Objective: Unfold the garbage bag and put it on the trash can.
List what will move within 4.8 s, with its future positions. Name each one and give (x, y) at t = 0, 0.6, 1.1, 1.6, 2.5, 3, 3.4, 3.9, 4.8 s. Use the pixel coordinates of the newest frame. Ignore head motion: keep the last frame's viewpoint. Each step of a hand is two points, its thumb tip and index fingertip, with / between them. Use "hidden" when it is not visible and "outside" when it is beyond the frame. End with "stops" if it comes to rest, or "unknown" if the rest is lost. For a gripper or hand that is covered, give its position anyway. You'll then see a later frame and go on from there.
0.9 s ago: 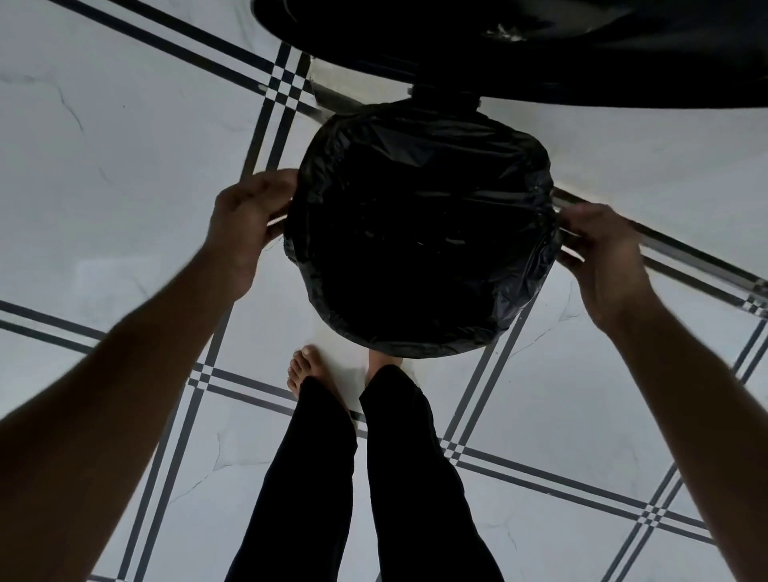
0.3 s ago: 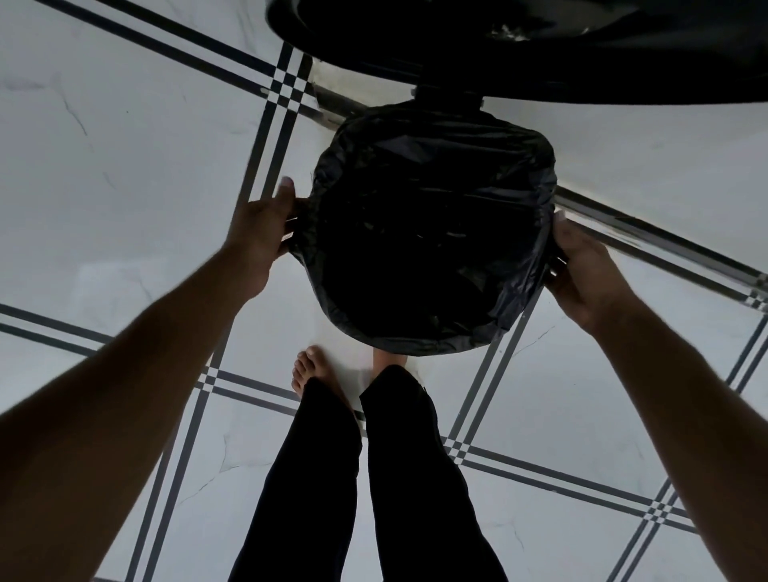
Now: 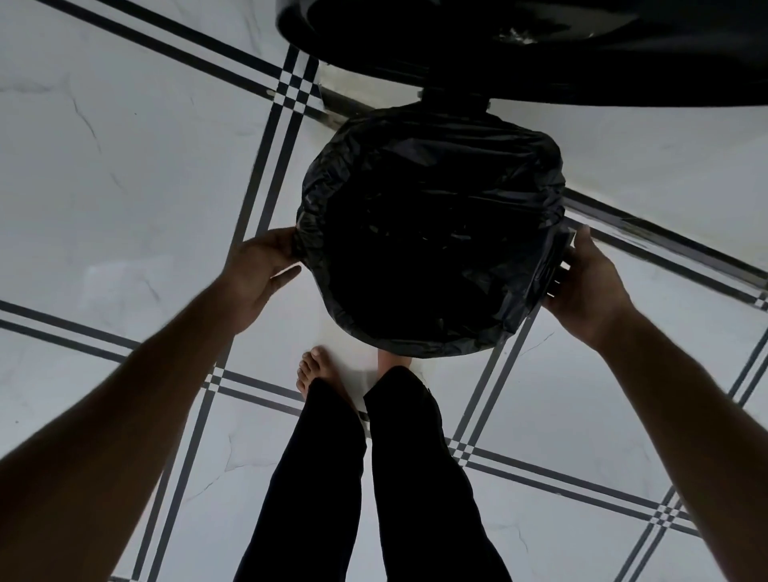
left hand: (292, 265)/(312, 238) (280, 261)/(314, 278) (294, 263)/(318, 258) (316, 295)/(321, 275) (316, 262)/(320, 258) (311, 244)/(311, 244) (304, 153)/(311, 163) (346, 140)/(342, 139) (323, 103)/(332, 120)
right hand: (578, 226)/(534, 240) (572, 253)/(537, 271) (573, 244)/(534, 259) (566, 238)/(535, 248) (547, 254)/(543, 237) (550, 257)/(557, 237) (567, 183)/(567, 184) (533, 143)/(529, 145) (551, 119)/(544, 143)

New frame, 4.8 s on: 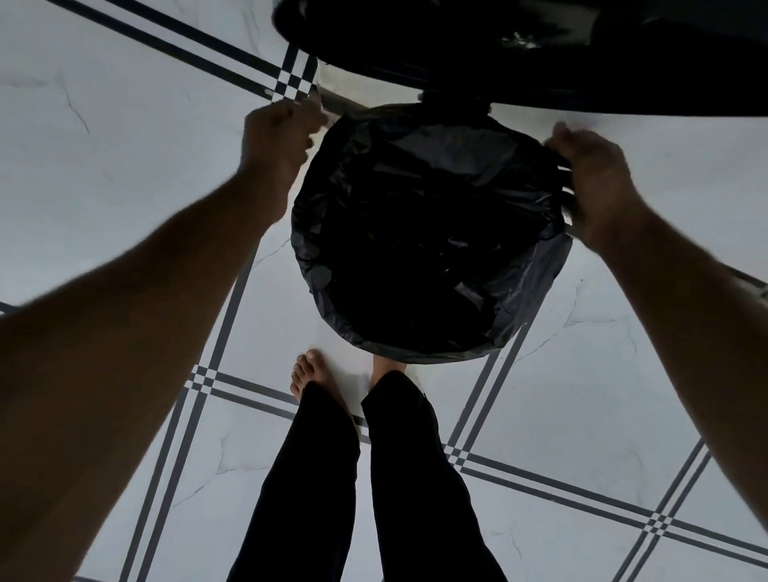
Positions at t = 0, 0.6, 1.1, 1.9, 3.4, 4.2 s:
black garbage bag: (430, 233) (429, 234) (428, 234) (438, 257) (438, 257) hidden
black round trash can lid: (540, 46) (540, 46) (540, 46) (540, 46) (504, 123) (440, 236)
left hand: (323, 104)/(331, 122) (330, 170)/(340, 166) (297, 145)/(337, 178) (268, 148)/(297, 165) (303, 53)/(321, 69) (358, 301)/(341, 231)
right hand: (553, 126)/(545, 149) (550, 185)/(533, 184) (571, 191)/(542, 204) (615, 186)/(559, 202) outside/(759, 179) (512, 330)/(541, 289)

